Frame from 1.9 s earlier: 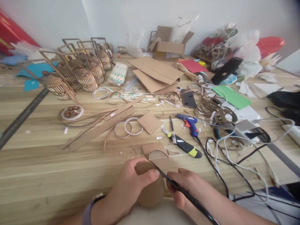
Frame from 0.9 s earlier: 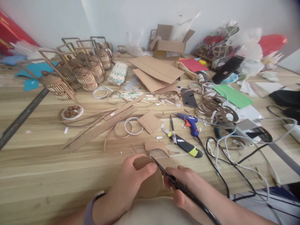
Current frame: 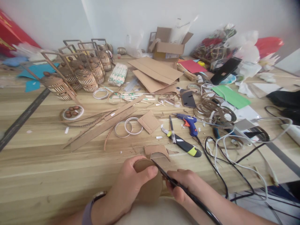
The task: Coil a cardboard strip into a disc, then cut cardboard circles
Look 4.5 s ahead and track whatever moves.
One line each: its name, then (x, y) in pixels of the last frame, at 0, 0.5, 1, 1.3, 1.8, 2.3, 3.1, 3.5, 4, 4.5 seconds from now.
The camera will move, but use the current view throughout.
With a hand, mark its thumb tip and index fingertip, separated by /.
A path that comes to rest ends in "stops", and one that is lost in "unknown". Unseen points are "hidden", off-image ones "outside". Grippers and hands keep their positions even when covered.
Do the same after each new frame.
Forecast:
cardboard disc: (149, 181) (148, 174) (147, 177) (147, 177) (148, 179) (148, 180) (149, 183) (150, 184) (150, 185) (148, 177)
left hand: (159, 167)/(155, 164) (157, 162)/(154, 157) (154, 162)/(151, 159) (154, 164)/(151, 158) (155, 167)/(152, 162) (155, 166)/(150, 160) (154, 166)/(155, 168) (154, 166)/(156, 166) (155, 167)/(156, 165) (153, 160)/(150, 157)
right hand: (168, 190)/(175, 198) (171, 186)/(173, 190) (168, 188)/(171, 191) (169, 187)/(173, 192) (170, 186)/(175, 192) (171, 186)/(177, 193) (178, 202)/(175, 195) (171, 193)/(178, 194) (163, 194)/(177, 198) (170, 189)/(171, 192)

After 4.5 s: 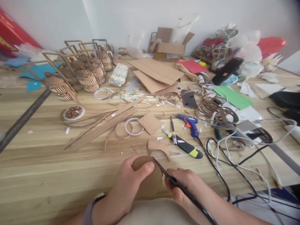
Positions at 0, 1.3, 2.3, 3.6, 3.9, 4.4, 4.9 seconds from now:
black scissors: (175, 182) (177, 185) (178, 186) (181, 188) (180, 186) (179, 187) (176, 182)
cardboard disc: (149, 179) (150, 183) (150, 186) (150, 188) (150, 188) (150, 189) (148, 178)
left hand: (154, 162)/(151, 159) (155, 168)/(155, 166) (155, 168)/(150, 163) (156, 172)/(153, 168) (158, 172)/(156, 169) (159, 174)/(158, 176) (156, 159)/(153, 158)
right hand: (172, 192)/(172, 194) (174, 193)/(180, 198) (174, 192)/(181, 198) (171, 201)/(184, 201) (170, 199)/(183, 199) (174, 193)/(185, 200) (171, 192)/(173, 192)

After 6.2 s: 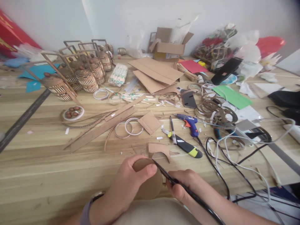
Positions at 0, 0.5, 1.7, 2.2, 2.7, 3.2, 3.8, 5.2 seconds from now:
black scissors: (177, 183) (177, 184) (177, 185) (177, 185) (179, 183) (178, 186) (180, 189) (181, 193)
cardboard disc: (149, 181) (149, 182) (148, 184) (150, 189) (150, 181) (148, 183) (149, 185) (150, 192)
left hand: (157, 165)/(154, 167) (157, 166)/(152, 166) (159, 171)/(154, 172) (161, 176)/(158, 178) (159, 168)/(156, 166) (159, 171)/(157, 173) (159, 175)/(154, 175) (162, 183)/(157, 185)
right hand: (172, 190)/(177, 196) (171, 189)/(180, 197) (170, 199)/(180, 198) (170, 195)/(180, 198) (168, 197)/(177, 192) (177, 215)/(178, 197) (170, 201)/(178, 199) (177, 212)/(180, 203)

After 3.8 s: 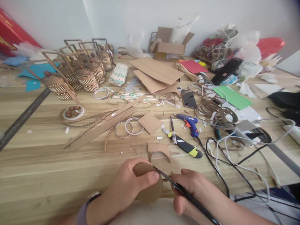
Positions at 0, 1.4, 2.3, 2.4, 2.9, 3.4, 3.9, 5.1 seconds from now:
black scissors: (180, 189) (182, 193) (182, 186) (181, 188) (179, 190) (179, 192) (177, 170) (177, 170)
cardboard disc: (149, 185) (151, 191) (152, 187) (152, 187) (153, 189) (153, 191) (151, 165) (123, 165)
left hand: (159, 175)/(155, 175) (163, 183)/(158, 185) (164, 178)/(162, 182) (165, 179)/(160, 187) (166, 182)/(158, 188) (166, 185)/(165, 188) (146, 151)/(153, 155) (120, 179)/(117, 151)
right hand: (170, 201)/(179, 199) (178, 212)/(180, 203) (171, 223)/(178, 190) (165, 223)/(175, 189) (161, 223)/(177, 193) (161, 222)/(179, 197) (157, 161)/(167, 170) (160, 165)/(162, 160)

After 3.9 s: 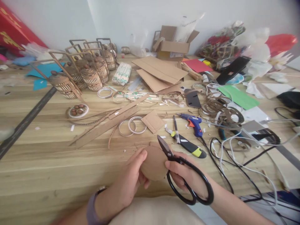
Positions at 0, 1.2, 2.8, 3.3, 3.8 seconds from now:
black scissors: (180, 169) (180, 169) hidden hidden (188, 149)
cardboard disc: (154, 164) (125, 166) (90, 154) stops
white tape ring: (137, 125) (137, 125) (106, 91) stops
cardboard offcut with round cutout: (157, 144) (157, 144) (157, 144) (173, 143) (185, 143)
left hand: (150, 149)/(156, 153) (124, 177)/(120, 149) (110, 93)/(108, 88) (114, 146)/(115, 137) (103, 149)/(108, 143)
right hand: (160, 160)/(170, 169) (163, 164)/(165, 159) unknown

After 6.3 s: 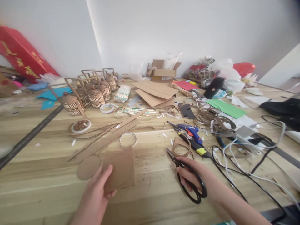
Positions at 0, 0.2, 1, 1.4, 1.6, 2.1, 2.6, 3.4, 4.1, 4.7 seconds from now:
black scissors: (185, 174) (174, 164) (163, 153) (162, 154) (162, 149) (159, 157) (160, 159) (160, 161) (163, 165) (161, 164)
cardboard square with traced circle: (138, 156) (136, 160) (146, 156) (141, 158) (134, 152) (134, 152) (136, 156) (137, 156) (140, 160) (139, 160)
right hand: (171, 168)/(170, 165) (164, 160)/(163, 149) (152, 151)/(150, 149) (155, 157)/(150, 152) (166, 152)/(152, 150) (158, 161)/(153, 165) (158, 161)/(156, 169) (158, 162)/(159, 172) (161, 172)/(161, 175) (158, 166)/(161, 176)

